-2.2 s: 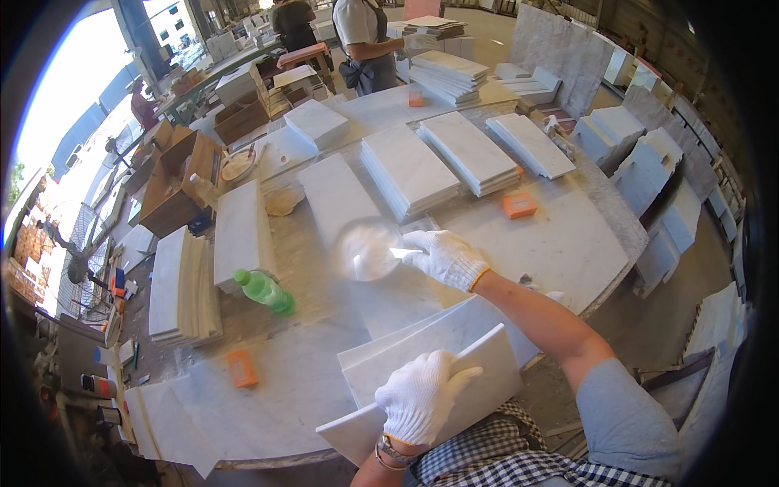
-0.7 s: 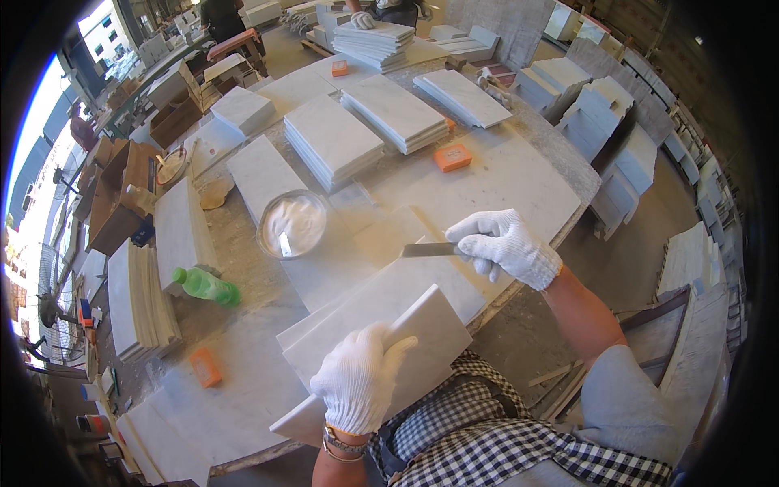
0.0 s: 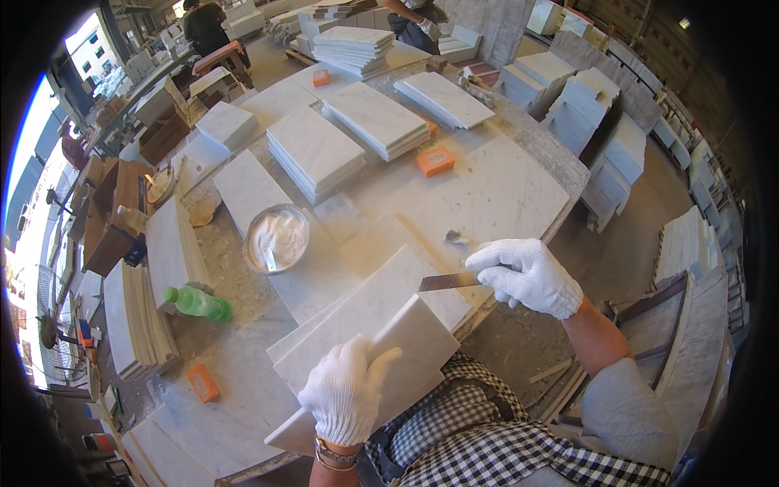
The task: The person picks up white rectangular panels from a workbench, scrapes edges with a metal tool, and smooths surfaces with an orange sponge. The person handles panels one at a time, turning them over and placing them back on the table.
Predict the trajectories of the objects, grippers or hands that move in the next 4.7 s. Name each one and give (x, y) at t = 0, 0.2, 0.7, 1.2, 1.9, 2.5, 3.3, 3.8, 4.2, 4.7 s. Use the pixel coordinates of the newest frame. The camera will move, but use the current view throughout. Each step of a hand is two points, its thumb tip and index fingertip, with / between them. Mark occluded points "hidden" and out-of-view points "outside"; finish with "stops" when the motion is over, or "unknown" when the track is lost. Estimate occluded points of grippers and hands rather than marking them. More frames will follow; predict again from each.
metal scraper blade: (450, 281) (451, 281) (446, 284) (446, 272) (442, 280) (398, 239) (305, 231) stops
small white glue bottle: hidden hidden hidden hidden hidden hidden (486, 251) (489, 249) (483, 268) (461, 284)
left hand: (395, 357)/(365, 345) (396, 356)/(365, 344) (398, 356)/(367, 344) (398, 353)/(367, 343) (392, 344)/(364, 343) (392, 344)/(367, 346) (393, 344)/(365, 336) (385, 345)/(357, 337) (390, 344)/(361, 338) (394, 347)/(364, 339)
right hand: (482, 276)/(469, 266) (483, 275)/(470, 266) (477, 273)/(465, 268) (477, 262)/(466, 258) (470, 275)/(458, 267) (426, 234)/(418, 229) (484, 216)/(485, 205) (479, 255)/(494, 245) (482, 279)/(479, 261) (466, 291)/(449, 278)

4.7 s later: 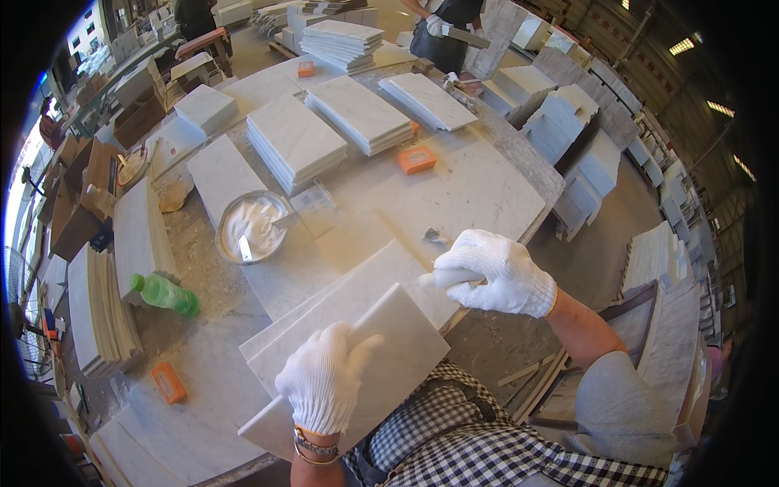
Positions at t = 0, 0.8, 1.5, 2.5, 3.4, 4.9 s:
metal scraper blade: (284, 220) (284, 220) (284, 220) (284, 220) (285, 217) (438, 268)
small white glue bottle: (450, 279) (448, 278) (447, 278) (465, 223) (466, 241) (466, 241)
right hand: (454, 286)/(438, 272) (452, 287)/(433, 272) (454, 287)/(427, 276) (463, 231)/(463, 222) (297, 222)/(293, 207) (471, 264)/(456, 254)

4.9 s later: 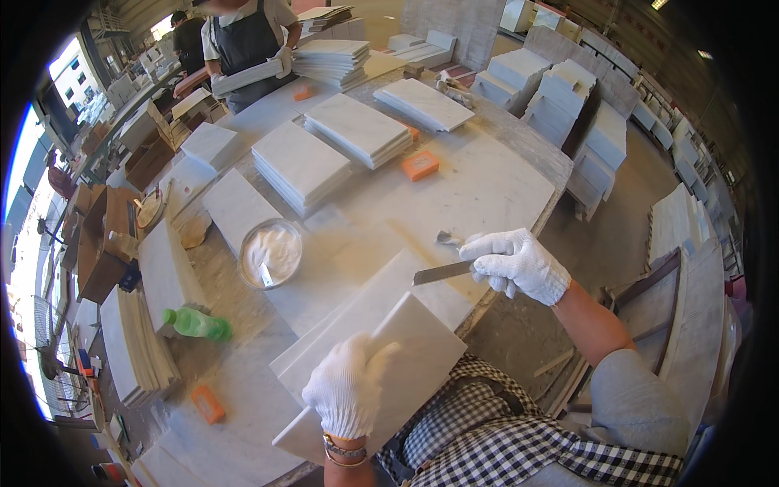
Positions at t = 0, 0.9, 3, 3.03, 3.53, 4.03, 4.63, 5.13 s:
right hand: (478, 263)/(463, 255) (478, 268)/(461, 257) (473, 265)/(458, 258) (473, 266)/(458, 258) (473, 270)/(456, 261) (473, 270)/(457, 262) (471, 279)/(457, 271) (465, 261)/(449, 257)

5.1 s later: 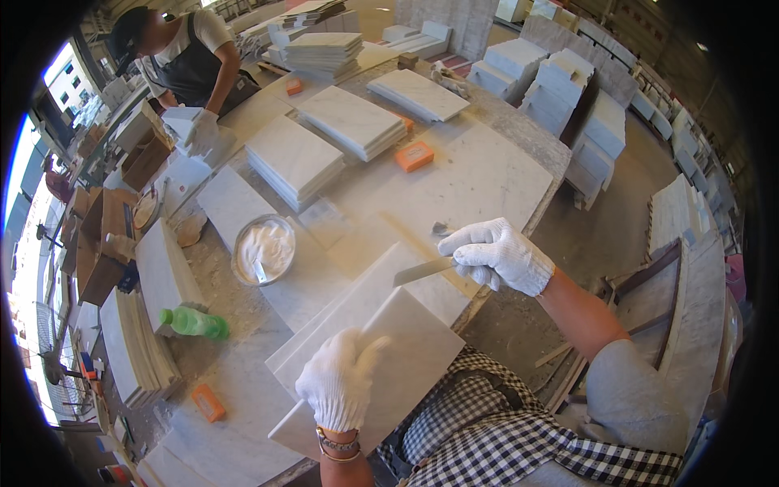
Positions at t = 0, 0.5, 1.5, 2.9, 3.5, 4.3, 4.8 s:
metal scraper blade: (425, 270) (415, 267) (291, 238) (288, 245) stops
small white glue bottle: (471, 231) (471, 231) (471, 231) (455, 268) (446, 271) (445, 272) (482, 220)
right hand: (459, 253)/(444, 250) (438, 242)/(427, 244) (309, 232)/(303, 221) (462, 275)/(444, 265) (456, 277)/(431, 268) (454, 279)/(425, 272) (482, 228)/(481, 219)

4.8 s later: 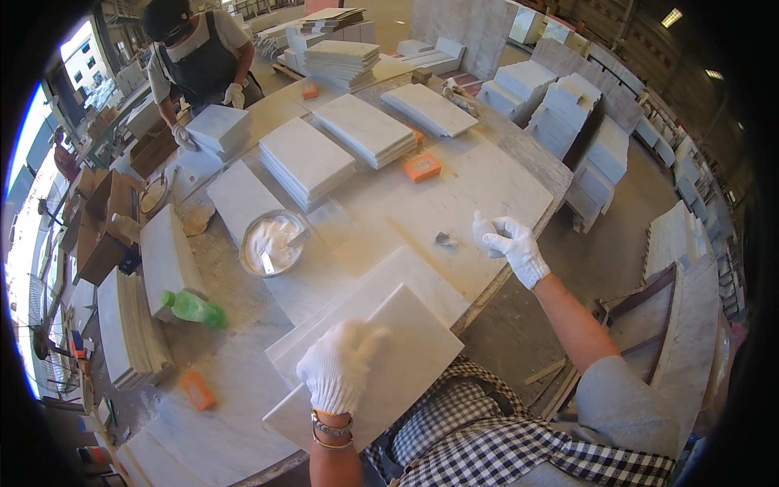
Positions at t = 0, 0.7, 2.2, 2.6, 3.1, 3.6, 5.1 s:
white marble panel: (369, 368) (367, 373) (401, 335) stops
metal scraper blade: (298, 237) (298, 237) (298, 237) (298, 237) (298, 236) (314, 226) (321, 218)
small white glue bottle: (483, 231) (488, 251) stops
left hand: (386, 337)/(359, 332) (385, 327)/(366, 325) (426, 281)/(415, 259) (417, 280)/(401, 264) (419, 276)/(402, 270) (424, 277)/(412, 261) (420, 284)/(409, 266)
right hand: (483, 239)/(482, 231) (488, 305)/(483, 308) (437, 395)/(427, 403) (405, 294)/(393, 281) (302, 236)/(306, 236) (330, 225)/(323, 222) (348, 220)/(343, 219)

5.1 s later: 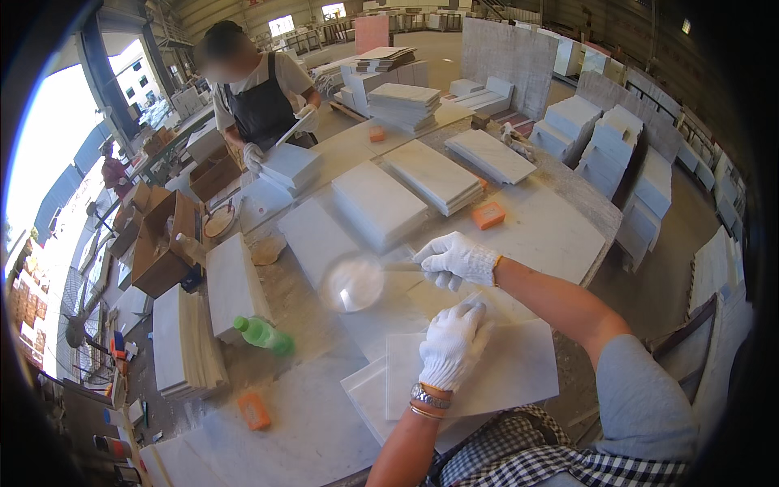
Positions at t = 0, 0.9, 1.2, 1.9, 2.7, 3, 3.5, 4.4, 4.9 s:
white marble panel: (472, 370) (473, 366) (472, 368) (478, 370) (473, 366) (473, 366) (473, 366) (468, 380) (468, 385)
metal scraper blade: (399, 262) (554, 324) (558, 314) (568, 320) (553, 353) (544, 352) (538, 346) (543, 324) (526, 335)
left hand: (489, 326)/(480, 309) (473, 341)/(467, 320) (488, 358)/(473, 324) (541, 362)/(515, 319) (576, 356)/(562, 357) (557, 352)/(551, 360) (542, 353)/(537, 359) (468, 337)/(445, 309) (463, 333)/(436, 309)
right hand: (425, 265)/(419, 263) (575, 330)/(564, 324) (574, 323)/(568, 315) (584, 329)/(577, 323) (576, 364)/(574, 342) (567, 371)/(568, 345) (560, 368)/(557, 345) (563, 331)/(555, 319) (543, 326)/(534, 322)

